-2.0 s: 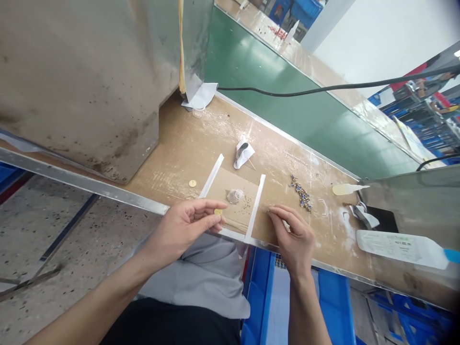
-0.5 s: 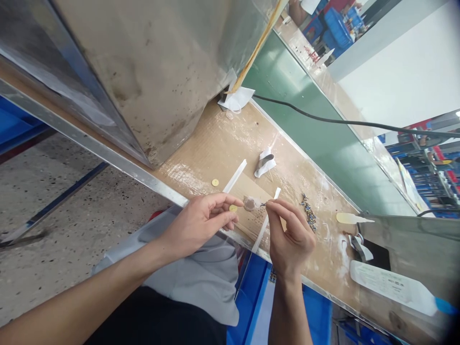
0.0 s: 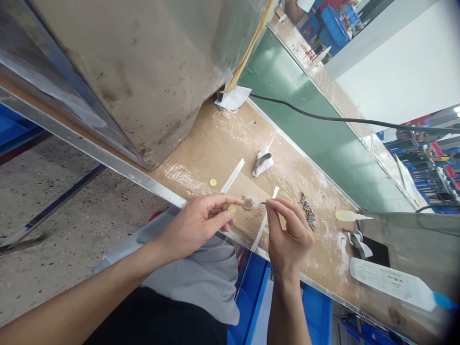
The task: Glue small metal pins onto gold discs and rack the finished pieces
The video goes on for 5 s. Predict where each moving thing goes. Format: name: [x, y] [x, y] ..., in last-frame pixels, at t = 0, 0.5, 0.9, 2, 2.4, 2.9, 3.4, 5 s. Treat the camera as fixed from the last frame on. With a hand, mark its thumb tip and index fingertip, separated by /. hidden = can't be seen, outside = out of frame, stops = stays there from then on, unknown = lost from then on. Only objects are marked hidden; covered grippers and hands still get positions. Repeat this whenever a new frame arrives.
gold disc: [232, 208] [234, 209] [237, 212] [236, 213] [235, 213] [235, 214] [235, 217] hidden
small metal pin: [262, 202] [266, 202] [245, 213] [241, 216] [239, 215] [237, 217] [235, 219] hidden
left hand: [236, 212]/[244, 205] [238, 212]/[243, 207] [243, 217]/[249, 209] [242, 219]/[246, 213] [237, 220]/[245, 212] [232, 217]/[243, 213] [231, 221]/[242, 221] unknown
right hand: [272, 205]/[267, 203] [277, 205]/[273, 204] [252, 219]/[250, 217] [248, 219]/[247, 216] [248, 221]/[243, 217] [244, 224]/[239, 219] [239, 230]/[235, 225] [303, 296]/[293, 291]

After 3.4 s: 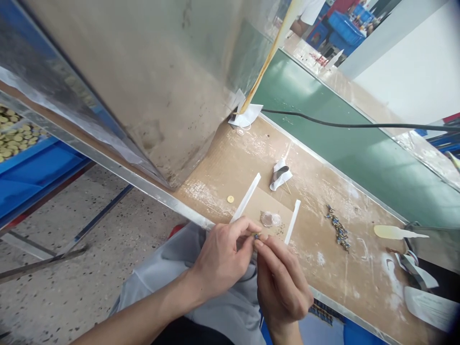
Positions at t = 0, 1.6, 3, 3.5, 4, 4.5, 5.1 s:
gold disc: [231, 199] [231, 199] [231, 199] [231, 199] hidden hidden [245, 245]
pile of small metal pins: [339, 230] [339, 230] [339, 230] [335, 239] [330, 250] [325, 247] [325, 247]
right hand: [261, 250]/[257, 246] [345, 335]/[331, 326] outside/[405, 327] [327, 227]/[324, 209] [349, 257]/[341, 242] [324, 242]/[315, 237] [311, 234]/[304, 232]

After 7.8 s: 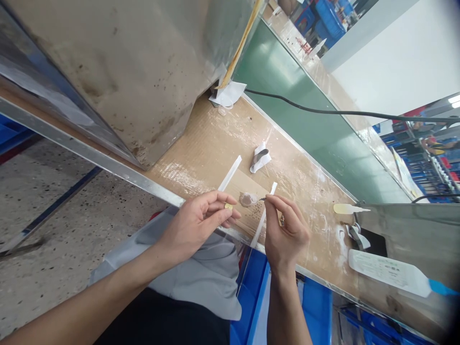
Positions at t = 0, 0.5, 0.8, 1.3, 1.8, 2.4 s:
gold disc: [229, 207] [236, 215] [241, 221] [242, 223] [241, 224] [243, 228]
small metal pin: [262, 199] [266, 214] [250, 222] [248, 224] [248, 225] [247, 232]
left hand: [236, 208]/[237, 204] [241, 217]/[244, 210] [246, 227]/[251, 215] [245, 229]/[255, 213] [245, 230]/[254, 217] [244, 234]/[257, 224]
right hand: [270, 202]/[266, 198] [273, 217]/[272, 214] [258, 226]/[258, 223] [256, 227]/[255, 225] [257, 231]/[254, 229] [254, 246]/[250, 242]

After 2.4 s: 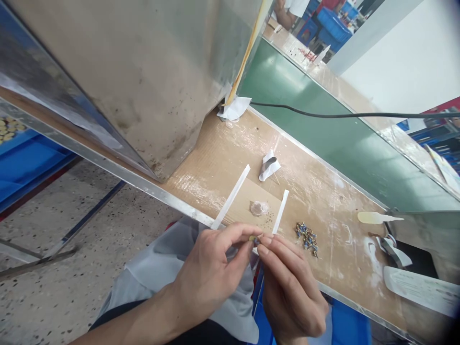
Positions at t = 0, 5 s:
left hand: [254, 244]/[268, 233] [277, 280]/[268, 278]
right hand: [265, 257]/[260, 252] [342, 262]/[335, 254]

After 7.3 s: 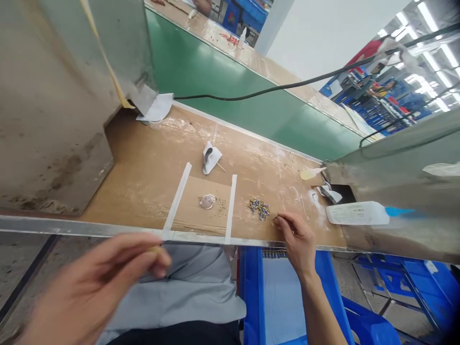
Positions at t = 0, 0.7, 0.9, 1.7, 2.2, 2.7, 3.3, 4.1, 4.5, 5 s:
gold disc: [156, 250] [190, 229] [192, 231] [188, 228] [184, 226] [179, 223] [178, 221] [186, 227] [190, 232] [189, 234]
small metal pin: [276, 221] [270, 219] [270, 217] [240, 221] [210, 202] [205, 202] [209, 201] [207, 219] [193, 231] [191, 232]
left hand: [163, 244]/[168, 234] [196, 228]/[195, 225] [195, 232]/[197, 227] [191, 226]/[191, 226] [184, 225]/[190, 217] [181, 225]/[189, 214] [180, 223]/[190, 214] [190, 232]/[196, 217] [194, 237]/[202, 220] [192, 239]/[203, 220]
right hand: [282, 219]/[277, 217] [273, 219]/[269, 217] [273, 220]/[269, 219] [244, 219]/[242, 214] [221, 201]/[211, 200] [217, 202]/[205, 202] [220, 201]/[210, 198] [216, 219]/[210, 215] [205, 232]/[194, 230] [202, 233]/[193, 232]

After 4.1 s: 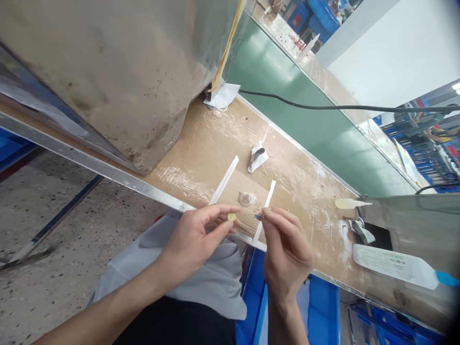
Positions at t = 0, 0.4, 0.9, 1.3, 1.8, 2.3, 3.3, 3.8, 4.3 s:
gold disc: [231, 217] [236, 222] [235, 224] [235, 224] [237, 227] [238, 232] [243, 236] [245, 238] [251, 249]
small metal pin: [258, 217] [244, 223] [241, 224] [239, 225] [238, 230] [238, 236] [243, 250] [244, 250] [254, 261]
left hand: [236, 222]/[241, 210] [239, 228]/[249, 215] [238, 230]/[250, 215] [235, 230]/[250, 216] [231, 231]/[249, 215] [232, 236]/[251, 218] [230, 244]/[263, 221] [236, 241]/[242, 248] [242, 250]/[245, 263]
right hand: [266, 219]/[265, 214] [252, 227]/[250, 224] [249, 227]/[246, 225] [248, 230]/[243, 227] [249, 236]/[242, 232] [248, 246]/[243, 244] [249, 241]/[245, 235] [248, 242]/[252, 235] [256, 253]/[258, 249]

